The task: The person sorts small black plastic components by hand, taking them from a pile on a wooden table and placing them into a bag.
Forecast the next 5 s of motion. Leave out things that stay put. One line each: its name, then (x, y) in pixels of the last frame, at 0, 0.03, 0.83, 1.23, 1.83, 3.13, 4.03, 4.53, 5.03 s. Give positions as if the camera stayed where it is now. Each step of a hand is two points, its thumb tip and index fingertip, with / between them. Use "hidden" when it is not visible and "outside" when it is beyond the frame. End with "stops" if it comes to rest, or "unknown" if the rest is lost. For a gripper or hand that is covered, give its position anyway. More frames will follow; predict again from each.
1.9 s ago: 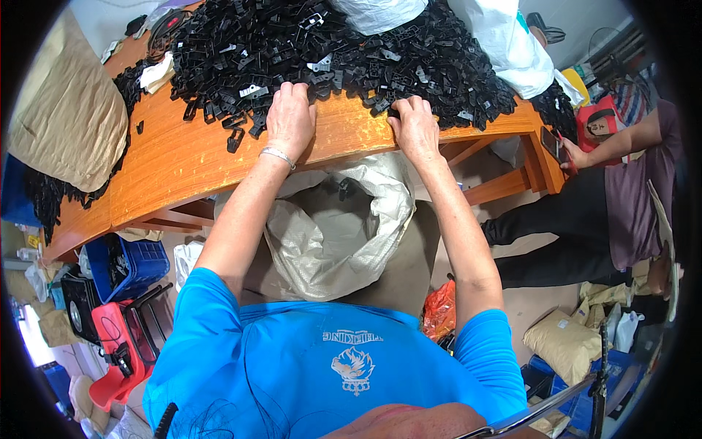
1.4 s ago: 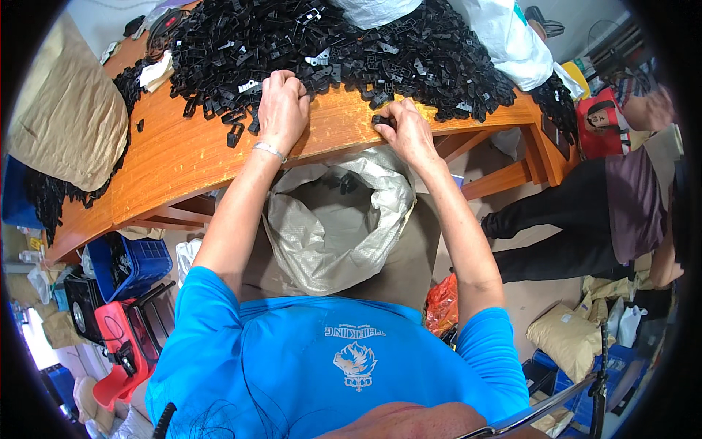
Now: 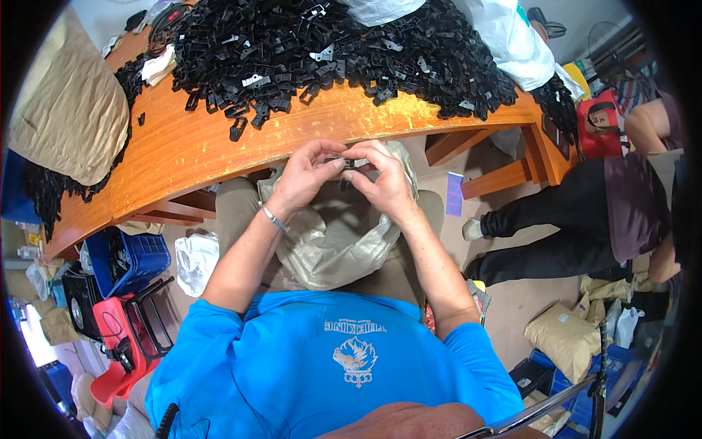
black plastic clip: (352, 165) (351, 166) (349, 224) hidden hidden hidden hidden hidden hidden
black plastic clip: hidden hidden (379, 101) (374, 100) (350, 126) (344, 161) (338, 192) (339, 206) hidden
black plastic buckle frame: hidden hidden hidden hidden (340, 132) (338, 161) (332, 191) hidden hidden
black plastic buckle frame: hidden hidden hidden hidden (259, 118) (259, 118) (259, 118) (259, 115) (305, 125)
left hand: (344, 164)/(343, 147) (343, 166)/(343, 150) (308, 105)/(305, 87) (311, 101)/(311, 88) (342, 143)/(338, 125) (333, 159)/(337, 153) (332, 191)/(331, 185) (260, 123)/(252, 117) (299, 136)/(301, 124)
right hand: (352, 169)/(352, 153) (350, 171)/(350, 156) (387, 105)/(381, 96) (383, 101)/(379, 96) (348, 138)/(354, 115) (345, 165)/(346, 151) (340, 193)/(341, 193) (375, 108)/(375, 102) (368, 112)/(378, 104)

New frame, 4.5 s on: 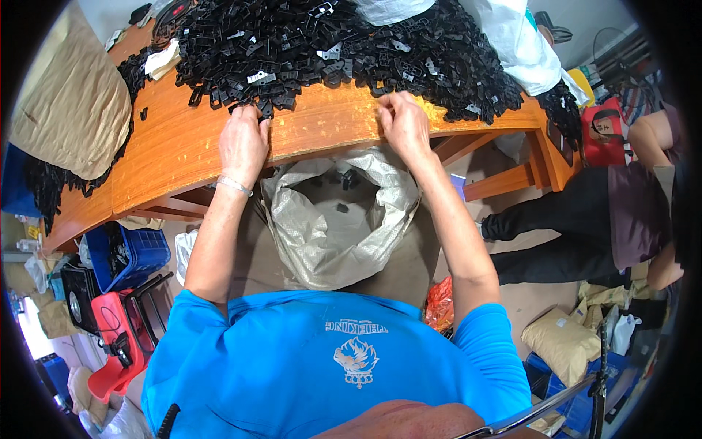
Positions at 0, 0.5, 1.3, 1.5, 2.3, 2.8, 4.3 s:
black plastic buckle frame: (264, 113) (311, 125) (322, 132) (321, 130) hidden hidden hidden
black plastic clip: hidden (372, 107) (332, 130) (331, 128) (325, 148) hidden hidden
black plastic buckle frame: (284, 102) (284, 102) (284, 102) (284, 102) (284, 102) (310, 105) (332, 129)
black plastic clip: hidden hidden hidden hidden hidden (363, 83) (343, 127)
left hand: (265, 122)/(257, 115) (304, 136)/(307, 124) (318, 140)/(315, 109) (318, 141)/(316, 107) (312, 128)/(313, 115) (304, 110)/(306, 101) (342, 139)/(334, 97)
right hand: (381, 110)/(382, 104) (374, 113)/(384, 105) (331, 138)/(330, 123) (329, 137)/(327, 122) (332, 159)/(330, 141) (370, 90)/(368, 81) (349, 134)/(342, 118)

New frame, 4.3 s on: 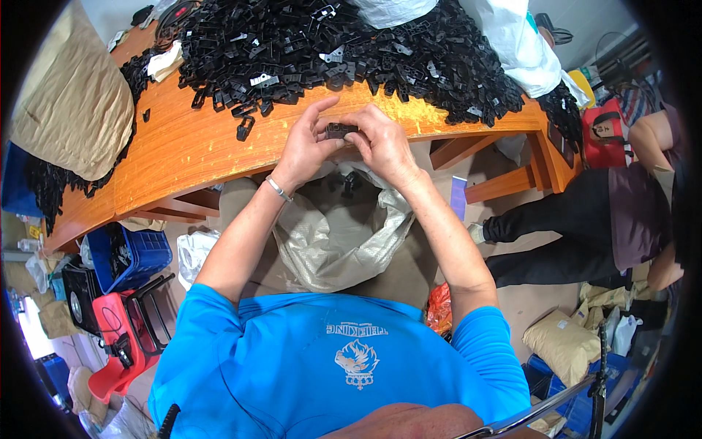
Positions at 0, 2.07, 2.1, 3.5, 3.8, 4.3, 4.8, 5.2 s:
black plastic clip: hidden (365, 114) (365, 114) (345, 160) (327, 223) hidden hidden hidden
left hand: (344, 142)/(336, 99) (333, 123)/(332, 105) (332, 123)/(330, 106) (340, 158)/(339, 148) (336, 119)/(338, 105) (347, 79)/(350, 72) (346, 122)/(338, 102) (336, 125)/(329, 110)
right hand: (352, 137)/(344, 121) (371, 119)/(368, 102) (371, 121)/(368, 104) (351, 155)/(349, 144) (366, 109)/(362, 101) (363, 109)/(363, 99) (373, 114)/(379, 99) (364, 114)/(370, 102)

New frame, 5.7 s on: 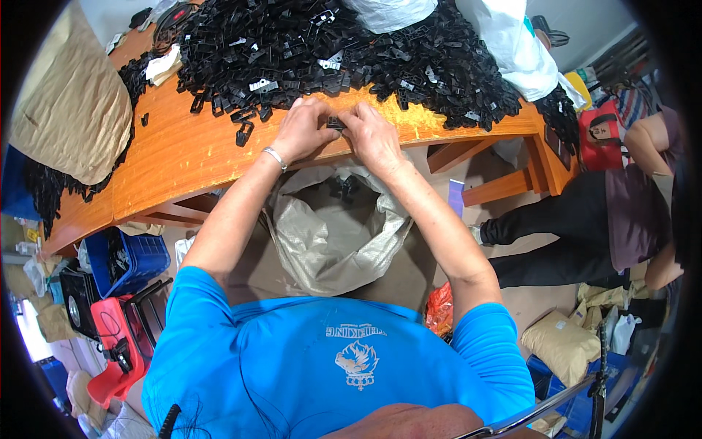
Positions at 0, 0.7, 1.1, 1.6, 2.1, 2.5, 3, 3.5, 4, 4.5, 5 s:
black plastic buckle frame: (333, 124) (331, 140) hidden hidden hidden hidden hidden hidden hidden hidden hidden
black plastic clip: (341, 125) (338, 139) hidden hidden hidden hidden hidden hidden hidden hidden hidden
black plastic buckle frame: (245, 134) (245, 134) (241, 126) (328, 122) (345, 122) (348, 134) hidden hidden hidden hidden hidden
black plastic clip: hidden hidden hidden (400, 96) (356, 120) (356, 135) (338, 187) hidden hidden hidden hidden
black plastic buckle frame: hidden hidden hidden (241, 120) (241, 120) (241, 120) (241, 120) (266, 127) (291, 135) (316, 143) (328, 136)
black plastic clip: hidden hidden hidden hidden hidden hidden hidden (381, 84) (344, 124) (348, 131) (340, 125)
left hand: (335, 130)/(328, 116) (324, 129)/(320, 127) (248, 131)/(239, 121) (328, 127)/(320, 109) (345, 132)/(342, 116) (343, 135)/(341, 122) (320, 187)/(328, 170) (258, 132)/(262, 119) (299, 147)/(306, 130) (309, 154)/(310, 136) (331, 148)/(323, 137)
right hand: (349, 130)/(342, 116) (344, 148)/(340, 133) (344, 194)/(342, 181) (395, 102)/(405, 93) (357, 129)/(357, 114) (348, 144)/(347, 129) (348, 189)/(349, 181) (379, 88)/(383, 76) (343, 134)/(352, 121) (353, 141)/(355, 126) (337, 133)/(342, 125)

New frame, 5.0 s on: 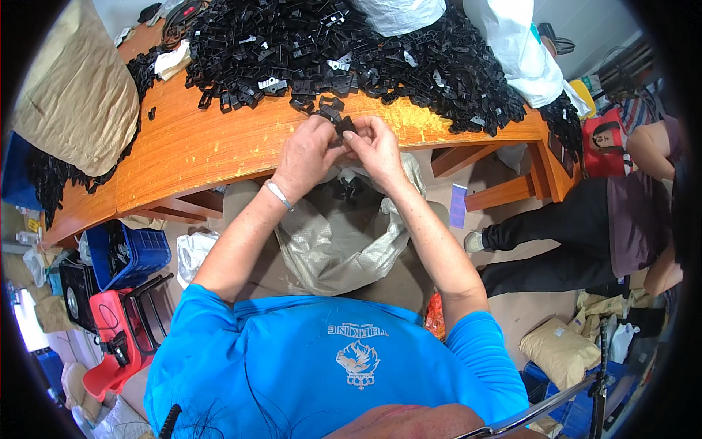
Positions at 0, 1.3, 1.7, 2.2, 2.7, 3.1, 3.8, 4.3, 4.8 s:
black plastic buckle frame: (336, 136) (357, 156) (364, 155) (352, 170) hidden hidden hidden hidden hidden
black plastic clip: (348, 126) (367, 154) (374, 158) (364, 175) hidden hidden hidden hidden hidden
black plastic buckle frame: hidden hidden hidden hidden hidden (334, 116) (336, 116) (344, 162) (316, 126)
black plastic clip: hidden hidden hidden hidden hidden (386, 97) (385, 107) (385, 116) (385, 116)
black plastic buckle frame: hidden hidden hidden hidden hidden hidden hidden (350, 163) (337, 169)
left hand: (338, 149)/(331, 138) (350, 170)/(361, 160) (353, 166)/(356, 150) (359, 175)/(356, 154) (334, 171)/(338, 156) (329, 124)/(326, 111) (334, 121)/(334, 110) (340, 168)/(334, 162) (317, 133)/(316, 134)
right hand: (345, 134)/(349, 126) (356, 164)/(362, 147) (363, 167)/(370, 148) (358, 184)/(365, 164) (370, 166)/(372, 157) (383, 106)/(391, 94) (361, 129)/(367, 104) (349, 173)/(352, 158) (337, 175)/(346, 163)

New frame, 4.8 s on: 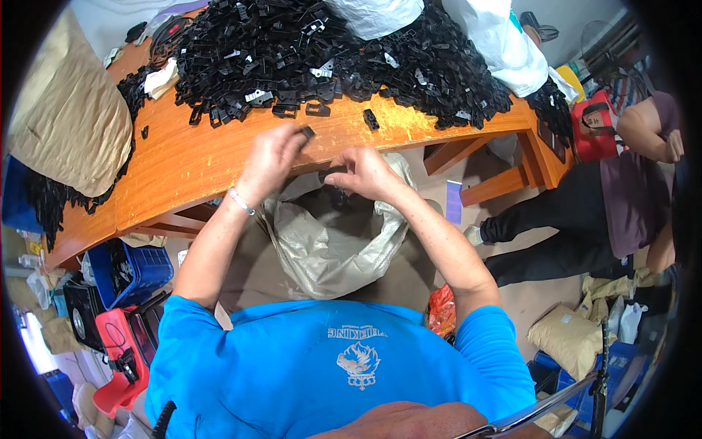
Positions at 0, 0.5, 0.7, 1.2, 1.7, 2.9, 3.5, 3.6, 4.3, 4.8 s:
black plastic buckle frame: (306, 133) (346, 117) (346, 117) (346, 117) (346, 117) (346, 117) (350, 121) (350, 125) (343, 130) (341, 142)
black plastic clip: (371, 119) (372, 115) (372, 122) (359, 151) (349, 164) hidden hidden hidden hidden hidden
black plastic buckle frame: (329, 173) (324, 172) (328, 177) (339, 159) (337, 164) hidden hidden hidden hidden hidden
black plastic clip: hidden hidden hidden hidden hidden hidden (378, 112) (382, 120) (375, 116) (352, 141)
left hand: (307, 140)/(306, 141) (321, 169)/(332, 154) (324, 175)/(338, 161) (341, 164)/(346, 147) (344, 174)/(345, 155) (345, 177)/(345, 165) (347, 129)/(345, 119) (345, 129)/(344, 120) (338, 138)/(333, 124) (345, 150)/(343, 137)
right hand: (330, 179)/(337, 167) (365, 122)/(364, 110) (379, 123)/(368, 113) (356, 161)/(364, 143) (351, 174)/(350, 153) (370, 120)/(371, 114) (374, 115)/(381, 107) (382, 124)/(387, 116) (369, 127)/(378, 116) (353, 150)/(349, 131)

